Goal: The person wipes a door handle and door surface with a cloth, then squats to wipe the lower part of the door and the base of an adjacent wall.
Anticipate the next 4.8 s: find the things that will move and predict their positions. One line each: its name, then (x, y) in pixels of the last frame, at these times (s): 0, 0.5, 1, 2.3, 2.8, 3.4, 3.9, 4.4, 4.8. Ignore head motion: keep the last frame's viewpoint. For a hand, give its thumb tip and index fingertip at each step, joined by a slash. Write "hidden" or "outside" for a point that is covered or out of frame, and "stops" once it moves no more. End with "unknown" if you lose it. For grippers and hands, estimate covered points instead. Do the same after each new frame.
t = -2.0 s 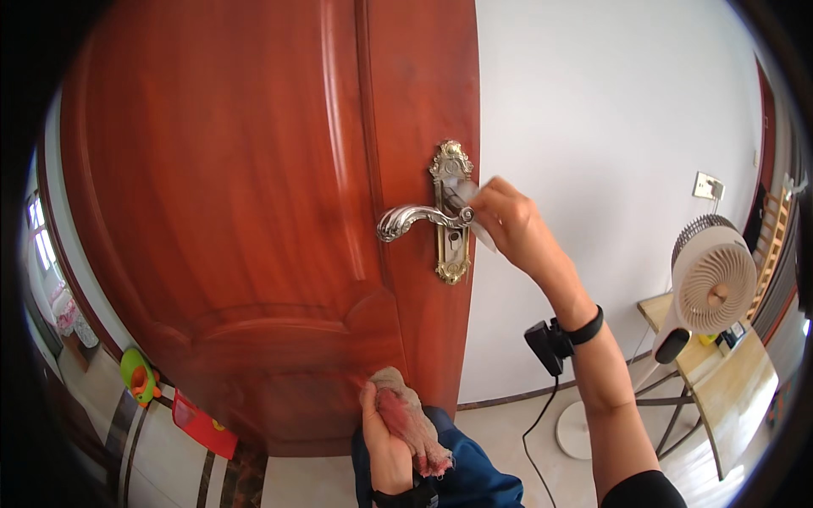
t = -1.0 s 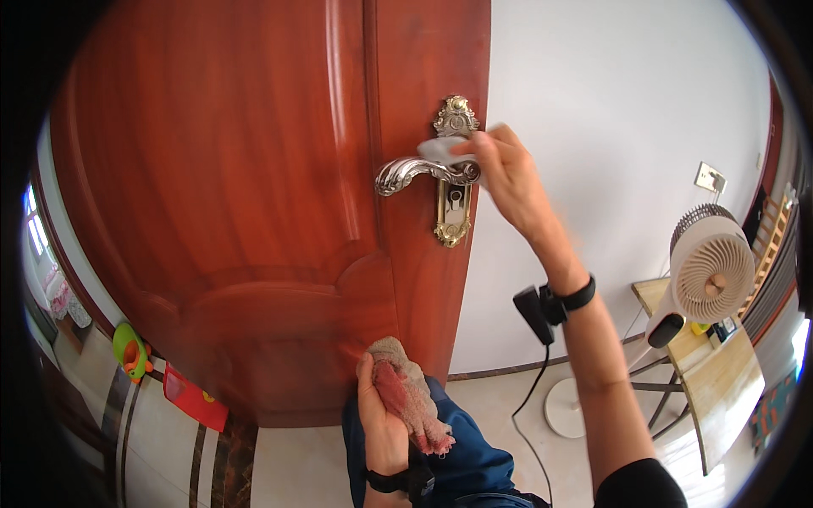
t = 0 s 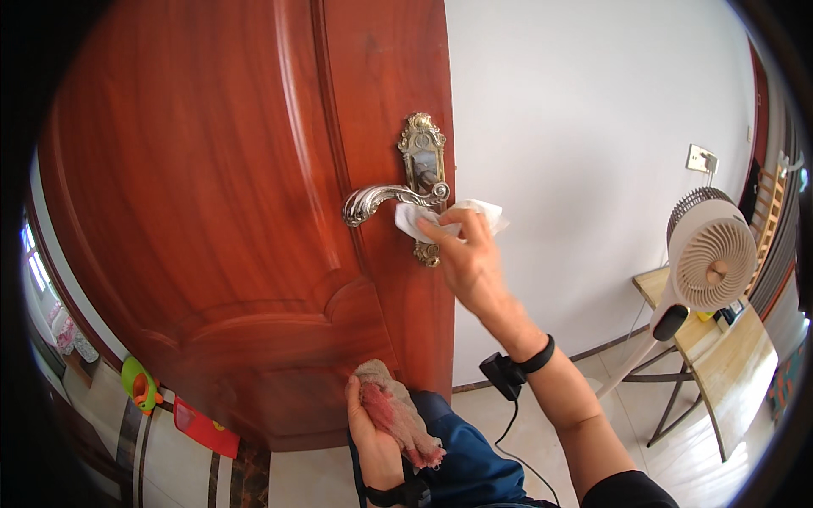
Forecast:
white wet wipe: (438, 220) (480, 169) (418, 114) (417, 115) (347, 201) (421, 149) (456, 184) (460, 205) (419, 153)
right hand: (449, 245)/(426, 220) (462, 207)/(437, 172) (412, 150)/(403, 138) (418, 151)/(412, 144) (367, 217)/(358, 209) (440, 162)/(436, 153) (468, 177)/(464, 166) (452, 181)/(462, 178) (418, 167)/(430, 137)

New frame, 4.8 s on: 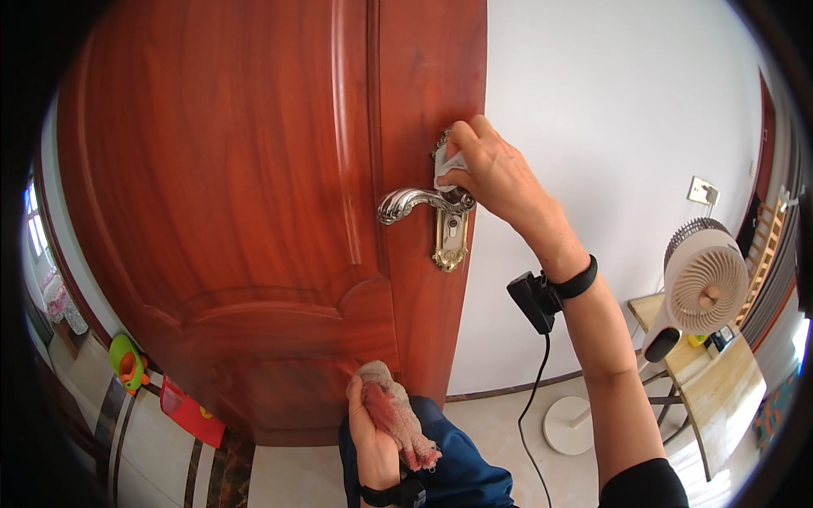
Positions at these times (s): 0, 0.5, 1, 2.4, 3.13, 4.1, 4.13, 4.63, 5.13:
white wet wipe: (448, 165) (461, 169) (447, 244) (333, 285) (204, 300) (223, 319) (230, 321) (410, 293) (484, 247)
pink and beige rag: (394, 414) (391, 414) (393, 418) (324, 422) (285, 433) (273, 446) (274, 446) (298, 448) (296, 444)
left hand: (354, 376)/(369, 374) (351, 378)/(364, 377) (355, 382)/(367, 379) (297, 386)/(307, 387) (255, 412)/(264, 408) (246, 431)/(255, 418) (248, 432)/(255, 418) (268, 433)/(267, 419) (275, 434)/(271, 417)
right hand: (446, 179)/(461, 152) (456, 172)/(474, 159) (454, 250)/(470, 245) (353, 329)/(328, 305) (225, 332)/(204, 316) (246, 353)/(226, 330) (256, 354)/(235, 331) (416, 328)/(399, 307) (485, 282)/(472, 263)

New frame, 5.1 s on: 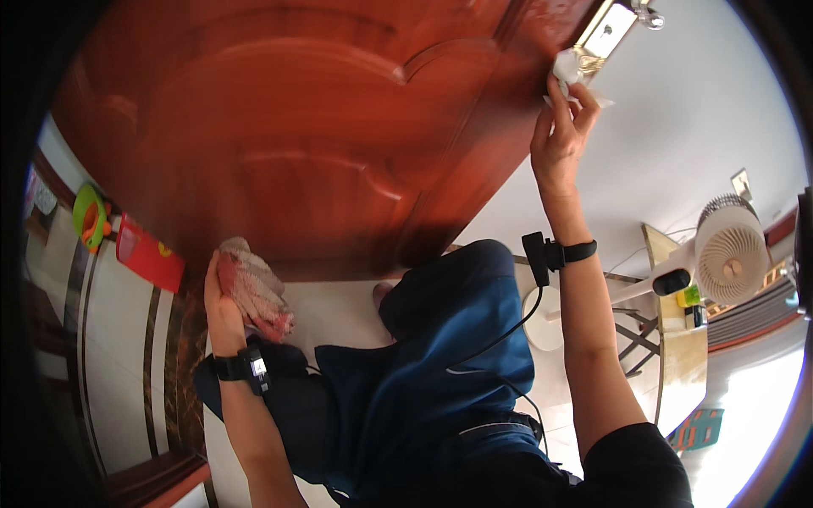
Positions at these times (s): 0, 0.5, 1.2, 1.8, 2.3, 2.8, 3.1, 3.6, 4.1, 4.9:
white wet wipe: (569, 71) (420, 198) (277, 153) (198, 208) (243, 155) (325, 120) (217, 149) (183, 89) (391, 64) (165, 93)
pink and beige rag: (252, 288) (246, 296) (244, 300) (238, 287) (241, 273) (253, 272) (255, 278) (248, 282) (247, 293) (251, 284)
left hand: (225, 274)/(225, 250) (219, 283)/(218, 260) (206, 273)/(215, 268) (199, 282)/(210, 268) (201, 272)/(213, 254) (212, 266)/(226, 252) (212, 271)/(227, 255) (208, 274)/(223, 257) stops
right hand: (553, 114)/(552, 82) (421, 221)/(406, 202) (295, 192)/(268, 169) (223, 229)/(200, 217) (264, 191)/(238, 164) (333, 178)/(303, 139) (236, 194)/(220, 161) (214, 146)/(179, 121) (381, 133)/(363, 77) (180, 131)/(167, 105)

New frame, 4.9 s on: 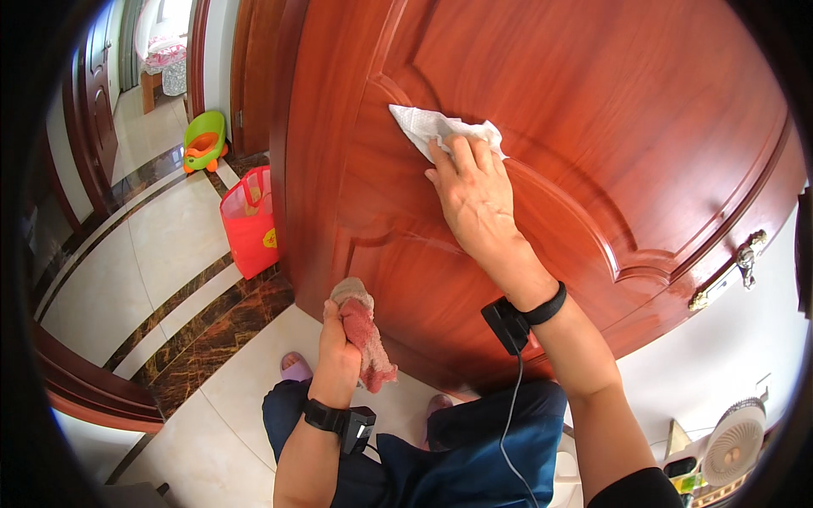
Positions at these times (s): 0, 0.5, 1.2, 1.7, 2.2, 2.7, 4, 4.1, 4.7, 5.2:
white wet wipe: (445, 132) (479, 146) (619, 284) (530, 308) (542, 341) (488, 364) (546, 351) (536, 358) (459, 384) (394, 353)
pink and beige rag: (362, 330) (365, 333) (364, 335) (371, 334) (377, 332) (341, 329) (368, 344) (362, 345) (311, 343) (282, 341)
left hand: (324, 299)/(346, 294) (332, 301)/(355, 301) (338, 301)/(356, 300) (345, 299)/(364, 299) (359, 308)/(372, 303) (317, 288)/(332, 287) (355, 325)/(358, 309) (350, 325)/(352, 307) (290, 306)/(298, 298) (251, 306)/(264, 301)
right hand: (434, 176)/(441, 145) (468, 195)/(475, 159) (601, 321)/(609, 297) (516, 345)/(527, 320) (536, 355)/(541, 346) (490, 371)/(490, 367) (554, 353)/(543, 348) (541, 358)/(532, 353) (459, 388)/(463, 390) (402, 359)/(404, 357)

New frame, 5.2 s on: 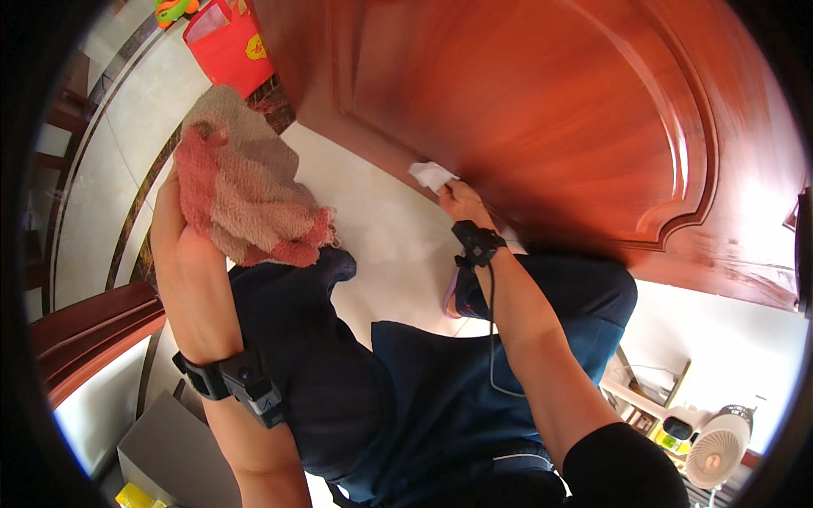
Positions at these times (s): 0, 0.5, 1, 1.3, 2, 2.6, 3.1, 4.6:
white wet wipe: (432, 175) (483, 206) (477, 200) (398, 157) (347, 125) (430, 124) (417, 108) (269, 118)
pink and beige rag: (248, 182) (280, 175) (262, 189) (215, 205) (195, 197) (284, 175) (357, 124) outside
left hand: (190, 142)/(214, 126) (225, 152)/(246, 132) (222, 176)/(230, 146) (175, 196)/(191, 173) (147, 200)/(177, 174) (217, 154)/(250, 130) (320, 90)/(331, 82) (243, 146)/(270, 120)
right hand: (442, 186)/(444, 182) (488, 213)/(491, 216) (490, 198)/(495, 202) (411, 158)/(419, 160) (365, 122)/(357, 125) (458, 129)/(443, 126) (452, 104)/(435, 115) outside

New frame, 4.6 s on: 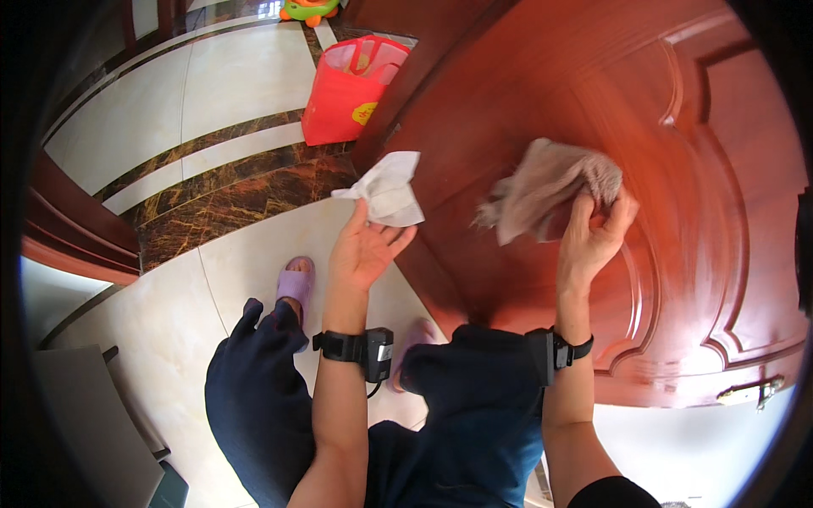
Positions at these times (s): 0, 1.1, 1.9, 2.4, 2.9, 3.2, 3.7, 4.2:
white wet wipe: (386, 190) (363, 188) (330, 205) (319, 228) (301, 237) (300, 237) (313, 238) (319, 257)
pink and beige rag: (553, 188) (521, 193) (438, 217) (421, 143) (389, 190) (379, 213) (400, 267) (452, 309)
left hand: (359, 198)/(381, 191) (339, 199)/(355, 191) (312, 219)/(323, 212) (307, 242)/(316, 232) (290, 252)/(298, 242) (288, 253)/(298, 241) (303, 254)/(314, 242) (310, 273)/(320, 260)
right hand: (573, 192)/(582, 176) (552, 183)/(544, 157) (434, 214)/(424, 191) (451, 146)/(450, 125) (386, 187)/(375, 157) (375, 219)/(357, 190) (400, 276)/(395, 263) (438, 319)/(433, 310)

